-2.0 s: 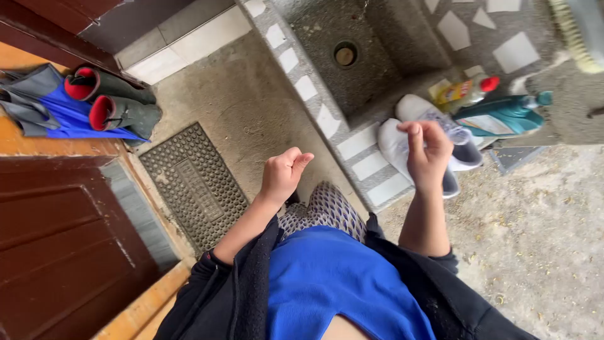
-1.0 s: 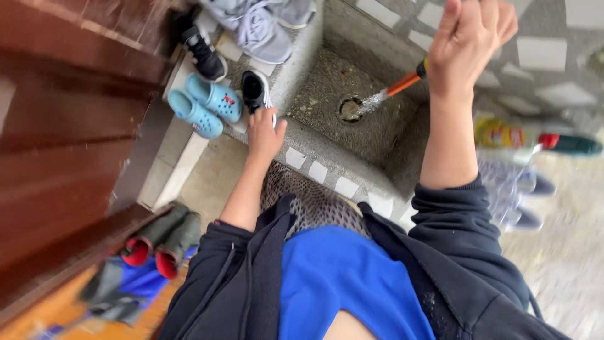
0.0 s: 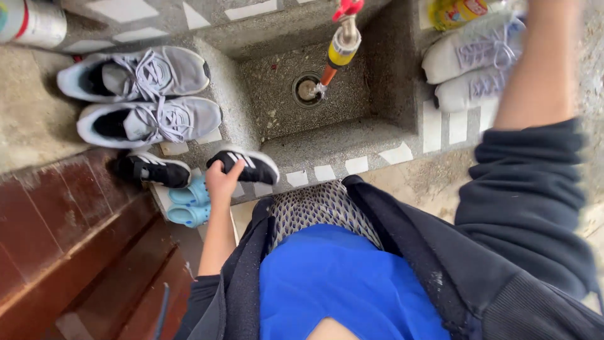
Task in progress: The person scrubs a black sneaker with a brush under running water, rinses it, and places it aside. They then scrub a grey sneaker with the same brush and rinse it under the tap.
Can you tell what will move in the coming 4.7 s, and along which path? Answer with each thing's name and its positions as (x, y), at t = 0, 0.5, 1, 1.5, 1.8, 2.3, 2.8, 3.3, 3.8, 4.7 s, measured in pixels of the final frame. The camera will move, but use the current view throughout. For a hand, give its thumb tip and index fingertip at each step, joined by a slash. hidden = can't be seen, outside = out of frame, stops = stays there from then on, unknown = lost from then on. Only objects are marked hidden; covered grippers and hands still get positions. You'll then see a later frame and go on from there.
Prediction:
small black sneaker with white stripes: (244, 167) (263, 152) (267, 161) (256, 167) (254, 163) (254, 176) (263, 152) (258, 174) (267, 153) (246, 156)
pale blue scrubbing brush: hidden hidden (332, 95) (275, 149) (270, 142) (261, 154) (338, 130) (273, 148) (309, 138) (278, 141)
left hand: (242, 163)/(231, 168) (270, 161)/(261, 167) (275, 171)/(275, 177) (281, 165)/(278, 171) (281, 166)/(276, 174) (284, 174)/(278, 177) (281, 165)/(269, 179) (277, 174)/(279, 178) (255, 157)/(261, 153) (251, 154)/(252, 150)
right hand: (438, 7)/outside (401, 58)/(397, 50) (324, 80)/(319, 92) (260, 157)/(254, 134) (254, 157)/(248, 134) (251, 164)/(242, 141) (308, 138)/(306, 118) (261, 163)/(253, 140) (290, 144)/(288, 119) (268, 159)/(264, 125)

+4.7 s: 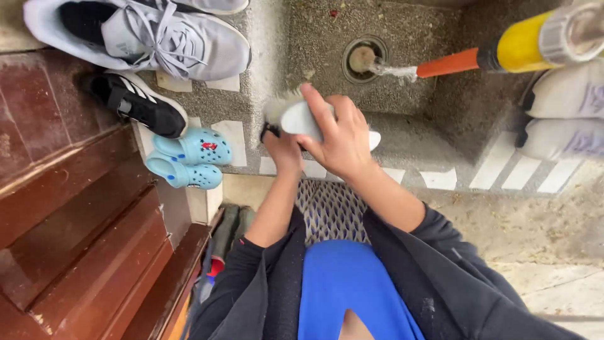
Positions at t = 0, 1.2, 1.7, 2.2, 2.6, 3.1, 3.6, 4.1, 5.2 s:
small black sneaker with white stripes: (274, 125) (276, 131) (298, 132) (284, 134) (288, 146) (304, 139) (295, 153) (288, 137) (351, 104)
pale blue scrubbing brush: (326, 126) (359, 120) (355, 150) (359, 137) (345, 142) (226, 116) (255, 128) (355, 156) (528, 195)
left hand: (279, 120)/(281, 114) (292, 156)/(292, 157) (333, 161)/(319, 164) (316, 164)/(310, 174) (322, 160)/(311, 180) (320, 153)/(312, 169) (318, 159)/(311, 171) (326, 162)/(315, 173) (358, 94)/(354, 108)
right hand: (303, 143)/(315, 97) (357, 124)/(366, 91) (333, 161)/(336, 130) (333, 149)/(341, 117) (315, 147)/(317, 118) (226, 135)/(220, 102) (248, 136)/(242, 104) (328, 152)/(333, 123) (380, 73)/(360, 77)

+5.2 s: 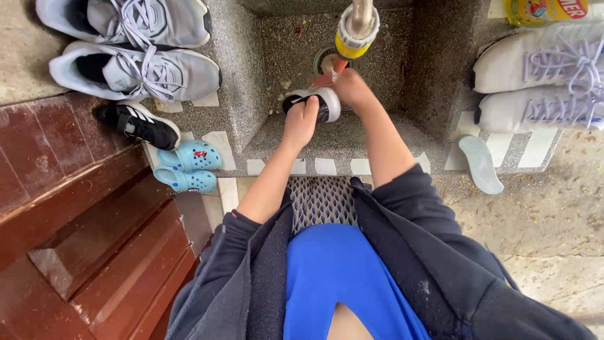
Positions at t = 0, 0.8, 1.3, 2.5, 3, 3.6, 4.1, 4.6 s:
small black sneaker with white stripes: (312, 104) (293, 107) (281, 98) (296, 94) (290, 104) (271, 100) (268, 116) (258, 126)
pale blue scrubbing brush: (480, 164) (330, 82) (330, 108) (342, 82) (330, 91) (348, 123) (328, 114) (279, 107)
left hand: (313, 94)/(318, 107) (324, 103)/(318, 120) (294, 97)/(296, 111) (317, 93)/(313, 112) (315, 96)/(317, 106) (239, 90)/(249, 89) (201, 106)/(229, 101) (247, 122)/(243, 121)
right hand: (334, 74)/(321, 80) (327, 98)/(341, 71) (323, 115)/(336, 81) (337, 73)/(346, 43) (328, 86)/(341, 68) (325, 123)/(337, 92) (348, 95)/(316, 90) (272, 104)/(286, 66)

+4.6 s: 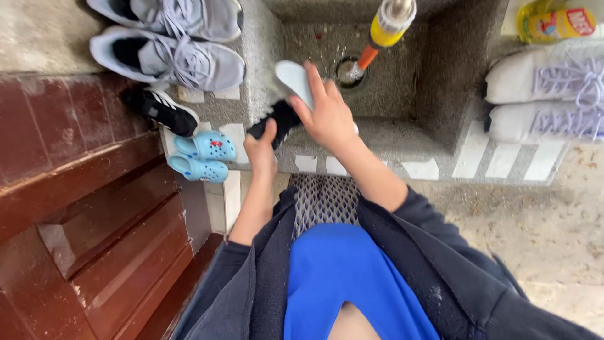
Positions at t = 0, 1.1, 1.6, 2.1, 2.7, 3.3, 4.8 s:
small black sneaker with white stripes: (278, 121) (308, 78) (306, 107) (309, 101) (297, 92) (297, 95) hidden
pale blue scrubbing brush: (310, 94) (421, 146) (312, 130) (492, 173) (501, 165) stops
left hand: (268, 116)/(264, 116) (267, 81)/(297, 74) (267, 120)/(289, 110) (280, 104)/(298, 103) (272, 98)/(286, 102) (266, 89)/(277, 93) unknown
right hand: (297, 96)/(313, 63) (405, 153)/(432, 126) (304, 124)/(317, 93) (471, 161)/(503, 145) (326, 63)/(316, 55) (346, 76)/(336, 78) (353, 106)/(349, 102)

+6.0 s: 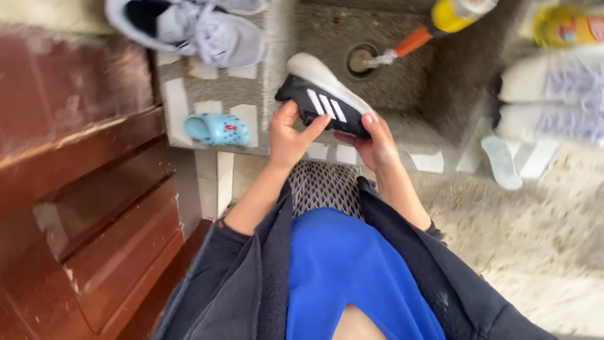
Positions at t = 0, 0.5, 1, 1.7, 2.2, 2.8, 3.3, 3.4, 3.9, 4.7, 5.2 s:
small black sneaker with white stripes: (326, 97) (324, 113) (286, 125) (321, 111) (292, 118) (289, 116) (276, 108) (283, 102) (292, 121) (286, 138) (270, 115)
pale blue scrubbing brush: (501, 162) (501, 162) (393, 73) (279, 100) (339, 106) (403, 119) (309, 98) (318, 77) (360, 106) (316, 122) (376, 75)
left hand: (326, 119)/(312, 112) (327, 122)/(320, 127) (292, 131)/(287, 144) (304, 135)/(300, 149) (302, 132)/(299, 145) (297, 129)/(294, 147) (296, 118)/(294, 121) (300, 117)/(297, 119) (307, 139)/(306, 138) (307, 173)/(303, 166) (293, 131)/(293, 140)
right hand: (364, 119)/(351, 105) (466, 154)/(515, 144) (410, 63)/(393, 66) (270, 117)/(279, 88) (314, 114)/(326, 92) (377, 118)/(395, 99) (309, 98)/(320, 68) (307, 96)/(318, 65) (338, 105)/(348, 79) (296, 132)/(297, 103) (387, 62)/(370, 72)

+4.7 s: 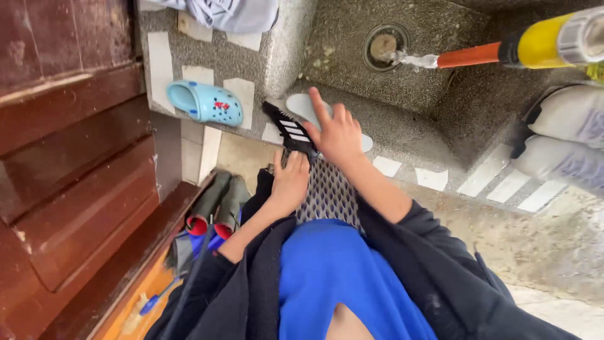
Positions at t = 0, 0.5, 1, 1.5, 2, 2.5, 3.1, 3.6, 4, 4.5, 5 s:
small black sneaker with white stripes: (291, 130) (279, 104) (289, 96) (296, 93) (298, 96) (271, 107) (262, 112) (276, 106) (274, 68) (263, 89) (262, 84)
pale blue scrubbing brush: (327, 122) (409, 84) (345, 127) (350, 122) (414, 136) (324, 98) (315, 101) (353, 91) (354, 70) (332, 103) (365, 108)
left hand: (307, 170)/(303, 160) (300, 124)/(298, 133) (312, 116)/(313, 128) (317, 117)/(319, 127) (313, 114)/(315, 127) (262, 134)/(256, 132) (268, 117)/(257, 120) (279, 105)/(271, 112) (273, 70)/(255, 63) (299, 103)/(284, 93) (274, 95)/(269, 99)
right hand: (303, 127)/(310, 94) (425, 72)/(401, 76) (326, 120)/(335, 90) (330, 122)/(333, 93) (393, 130)/(403, 103) (318, 96)/(324, 67) (300, 94)/(297, 69) (346, 101)/(353, 67) (353, 96)/(382, 43) (318, 115)/(330, 72) (357, 114)/(378, 71)

